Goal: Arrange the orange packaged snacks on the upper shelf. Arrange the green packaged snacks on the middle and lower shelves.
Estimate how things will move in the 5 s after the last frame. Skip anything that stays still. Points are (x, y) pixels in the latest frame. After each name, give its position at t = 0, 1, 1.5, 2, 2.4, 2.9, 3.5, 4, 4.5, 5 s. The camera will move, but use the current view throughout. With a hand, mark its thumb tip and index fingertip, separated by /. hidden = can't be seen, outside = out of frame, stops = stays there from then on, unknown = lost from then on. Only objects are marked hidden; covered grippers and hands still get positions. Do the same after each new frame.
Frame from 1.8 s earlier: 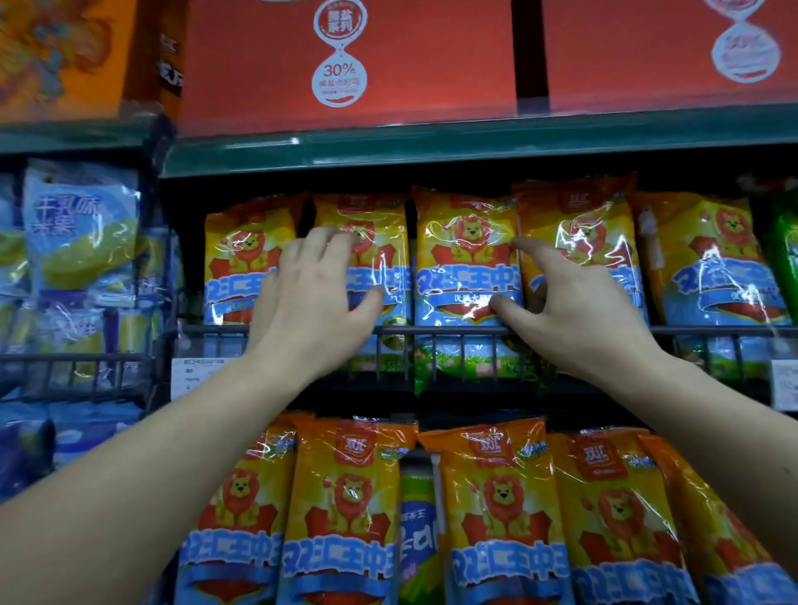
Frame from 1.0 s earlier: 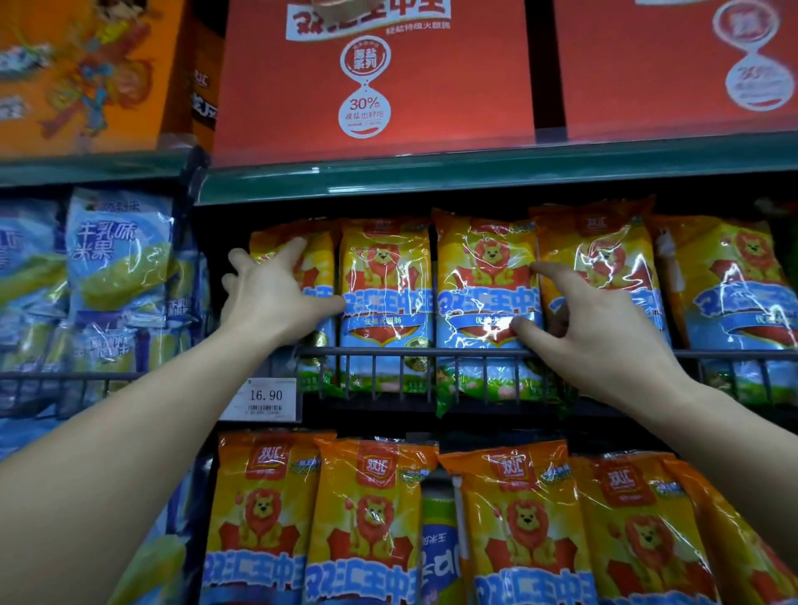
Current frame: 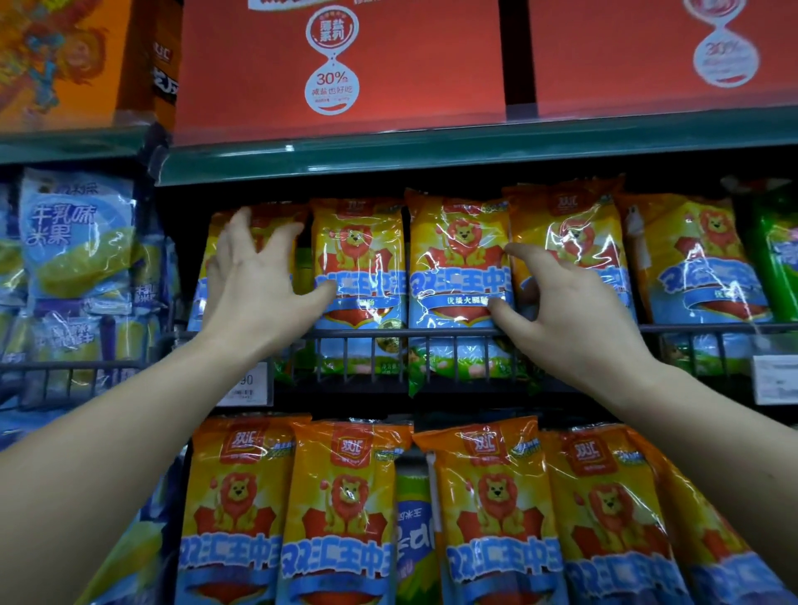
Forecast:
orange lion sausage pack: (243, 287) (261, 279) (261, 279) (261, 279) (261, 279) hidden hidden hidden hidden hidden
orange lion sausage pack: (574, 272) (585, 276) (575, 276) (554, 277) (553, 276) (559, 283) stops
orange lion sausage pack: (698, 278) (717, 281) (704, 279) (683, 278) (673, 278) (682, 283) (698, 281) (708, 277) stops
green corn sausage pack: hidden outside outside outside outside outside outside outside outside (789, 269)
left hand: (334, 278)/(298, 223) (651, 302)/(625, 237) (642, 295)/(620, 225) (635, 298)/(587, 207) (619, 293)/(593, 204) (635, 294)/(602, 207) (676, 297)/(631, 235) outside/(739, 263) outside/(792, 243) (786, 241)/(755, 254)
right hand: (488, 295)/(508, 235) (686, 292)/(685, 234) (672, 286)/(659, 221) (638, 293)/(635, 213) (636, 301)/(633, 209) (646, 298)/(641, 214) (735, 307)/(718, 251) outside outside outside

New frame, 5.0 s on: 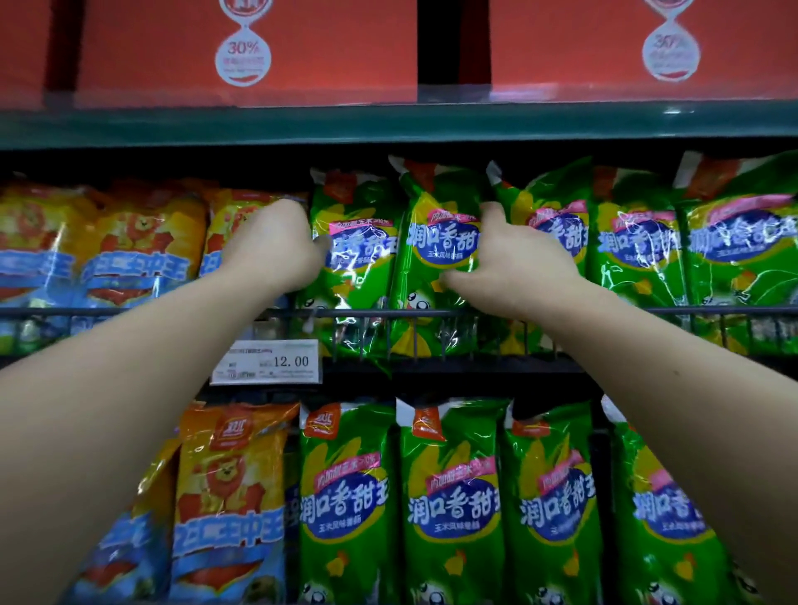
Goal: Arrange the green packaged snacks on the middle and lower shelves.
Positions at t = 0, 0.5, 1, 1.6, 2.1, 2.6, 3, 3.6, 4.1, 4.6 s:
green corn sausage pack: (352, 262) (340, 256) (331, 233) (347, 257) (343, 257) (338, 259) stops
green corn sausage pack: (439, 256) (435, 251) (439, 225) (441, 255) (439, 254) (433, 259) stops
left hand: (329, 236)/(297, 246) (315, 228)/(290, 245) (297, 212)/(275, 222) (321, 233)/(293, 253) (384, 266)/(373, 206) (395, 274)/(394, 207) (411, 282)/(405, 213) (416, 287)/(400, 212) (417, 290)/(404, 217) (420, 289)/(406, 219)
right hand: (446, 269)/(487, 208) (427, 260)/(454, 189) (441, 218)/(475, 153) (438, 252)/(460, 193) (432, 269)/(445, 210) (400, 283)/(398, 220) (418, 287)/(415, 246) (565, 272)/(625, 212) (548, 253)/(579, 188) (528, 223)/(571, 174)

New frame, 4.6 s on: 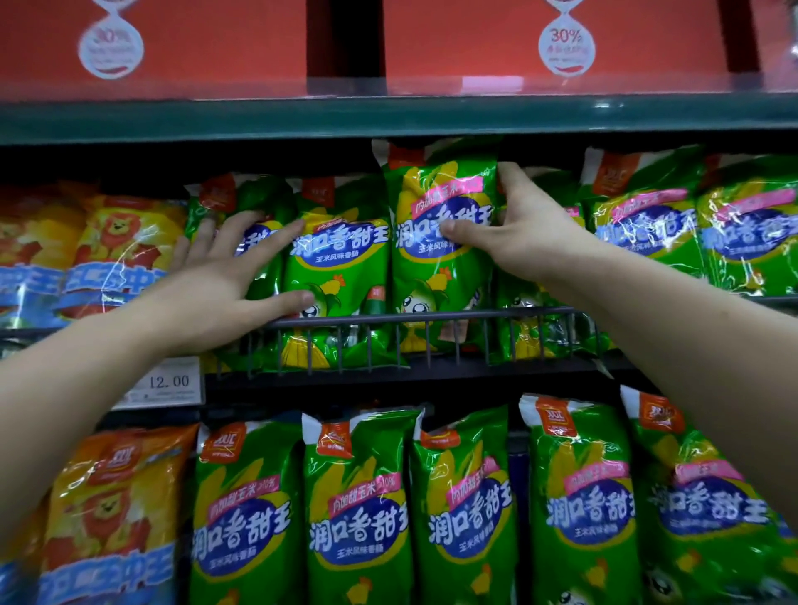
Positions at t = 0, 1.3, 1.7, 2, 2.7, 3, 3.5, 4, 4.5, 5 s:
green corn sausage pack: (443, 243) (434, 258) stops
left hand: (309, 296)/(305, 222) (299, 293)/(297, 221) (298, 292)/(296, 219) (300, 294)/(298, 220) (302, 295)/(296, 215) (327, 288)/(319, 217) (422, 339)/(407, 260) outside/(483, 514) (604, 567)/(539, 475) (572, 509)/(520, 441)
right hand: (424, 223)/(479, 171) (428, 221)/(485, 207) (439, 250)/(415, 209) (417, 257)/(405, 212) (414, 263)/(404, 206) (413, 268)/(404, 204) (471, 310)/(458, 252) (616, 543)/(606, 478) (728, 543)/(783, 478) (708, 535)/(751, 461)

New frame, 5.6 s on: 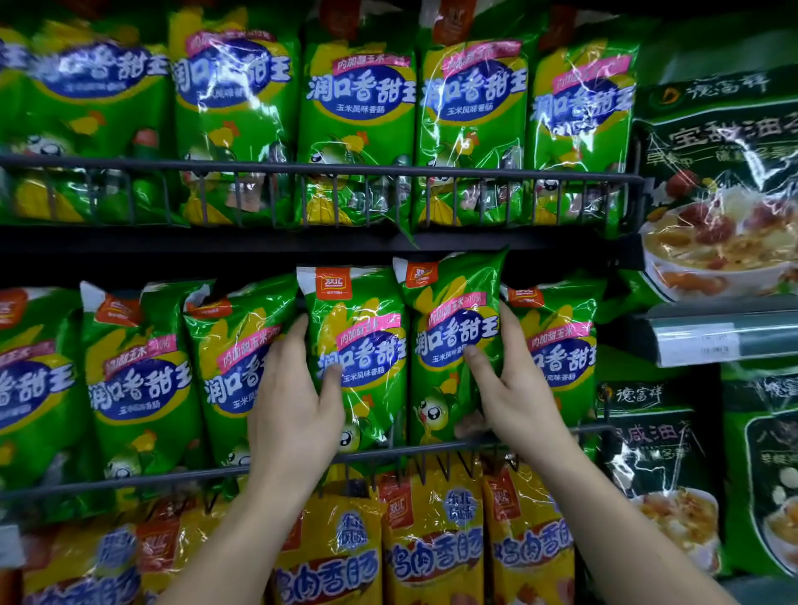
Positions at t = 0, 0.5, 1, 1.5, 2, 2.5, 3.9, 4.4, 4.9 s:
green corn sausage pack: (451, 346) (449, 350) (448, 365) (447, 359) (449, 356) (450, 354) (456, 358) stops
left hand: (337, 358)/(299, 307) (320, 355)/(291, 307) (361, 367)/(350, 303) (481, 411)/(479, 336) (483, 412)/(481, 339) (487, 416)/(487, 342) (395, 447)/(373, 364) (258, 455)/(241, 393) (190, 415)/(158, 326)
right hand: (471, 347)/(496, 295) (466, 348)/(487, 303) (465, 363)/(493, 315) (524, 386)/(537, 336) (516, 379)/(535, 304) (510, 383)/(532, 301) (417, 419)/(428, 349) (336, 426)/(337, 368) (216, 425)/(210, 341)

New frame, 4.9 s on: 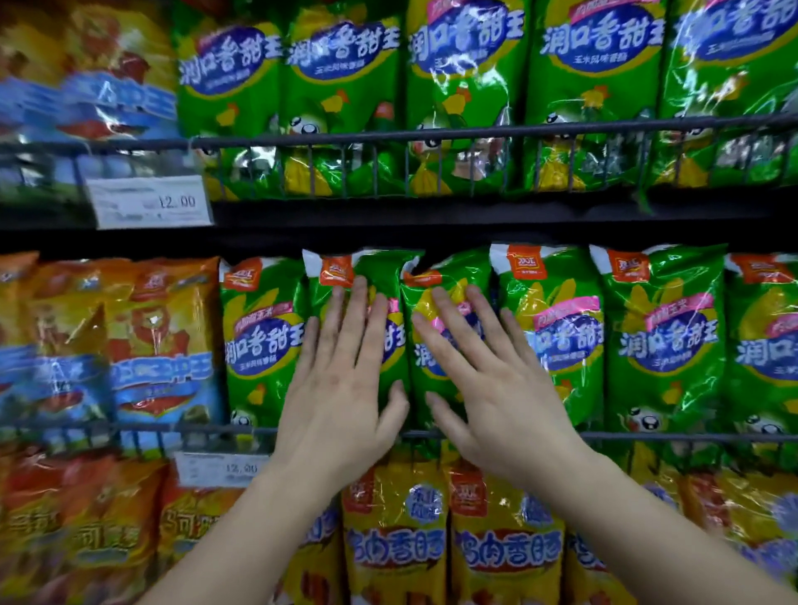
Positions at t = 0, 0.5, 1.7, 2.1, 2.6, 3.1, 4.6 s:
green corn sausage pack: (449, 339) (444, 336) (453, 333) (452, 340) (462, 347) (465, 346) (459, 351)
left hand: (401, 378)/(375, 295) (405, 378)/(376, 288) (414, 361)/(391, 287) (403, 338)/(384, 264) (449, 388)/(423, 291) (457, 411)/(431, 289) (383, 394)/(355, 291)
right hand: (426, 389)/(420, 310) (410, 374)/(405, 300) (407, 383)/(406, 288) (423, 362)/(434, 268) (440, 286)/(440, 242) (440, 280)/(458, 254) (413, 308)/(426, 258)

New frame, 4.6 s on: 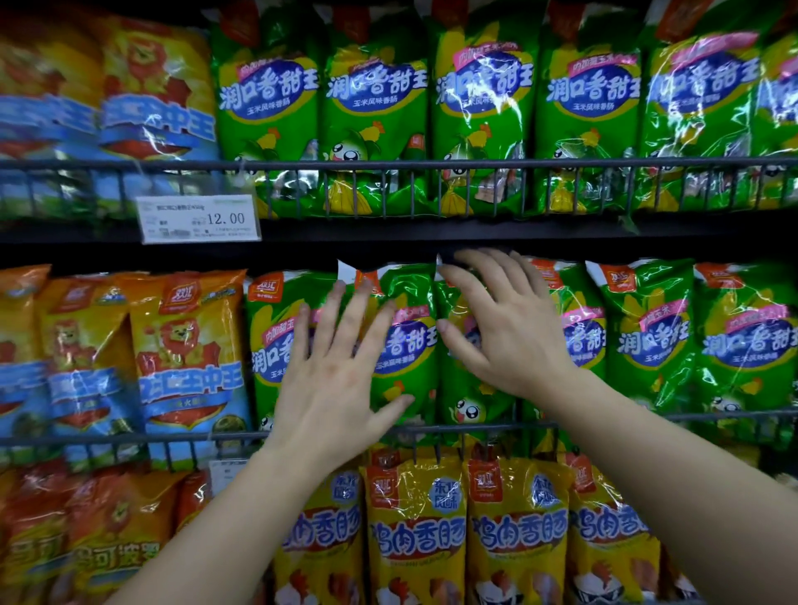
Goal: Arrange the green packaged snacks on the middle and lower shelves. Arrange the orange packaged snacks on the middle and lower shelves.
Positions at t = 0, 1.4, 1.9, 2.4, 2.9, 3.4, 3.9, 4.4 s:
green corn sausage pack: (287, 355) (308, 350) (307, 353) (290, 362) (276, 354) stops
orange lion sausage pack: (190, 368) (190, 368) (190, 368) (190, 368) (202, 365) (201, 365) (191, 365) (172, 365)
orange lion sausage pack: (90, 371) (90, 371) (90, 371) (90, 371) (90, 371) (90, 371) (90, 371) (114, 366)
left hand: (416, 393)/(385, 300) (317, 398)/(285, 303) (318, 405)/(289, 307) (215, 394)/(188, 340) (218, 402)/(185, 320) (217, 401)/(188, 302) (203, 402)/(188, 317) (92, 402)/(59, 351)
right hand: (440, 314)/(447, 269) (320, 292)/(330, 266) (325, 272)/(322, 268) (266, 300)/(269, 267) (207, 284)/(231, 264) (236, 285)/(251, 267) (218, 295)/(236, 267) (88, 293)/(124, 253)

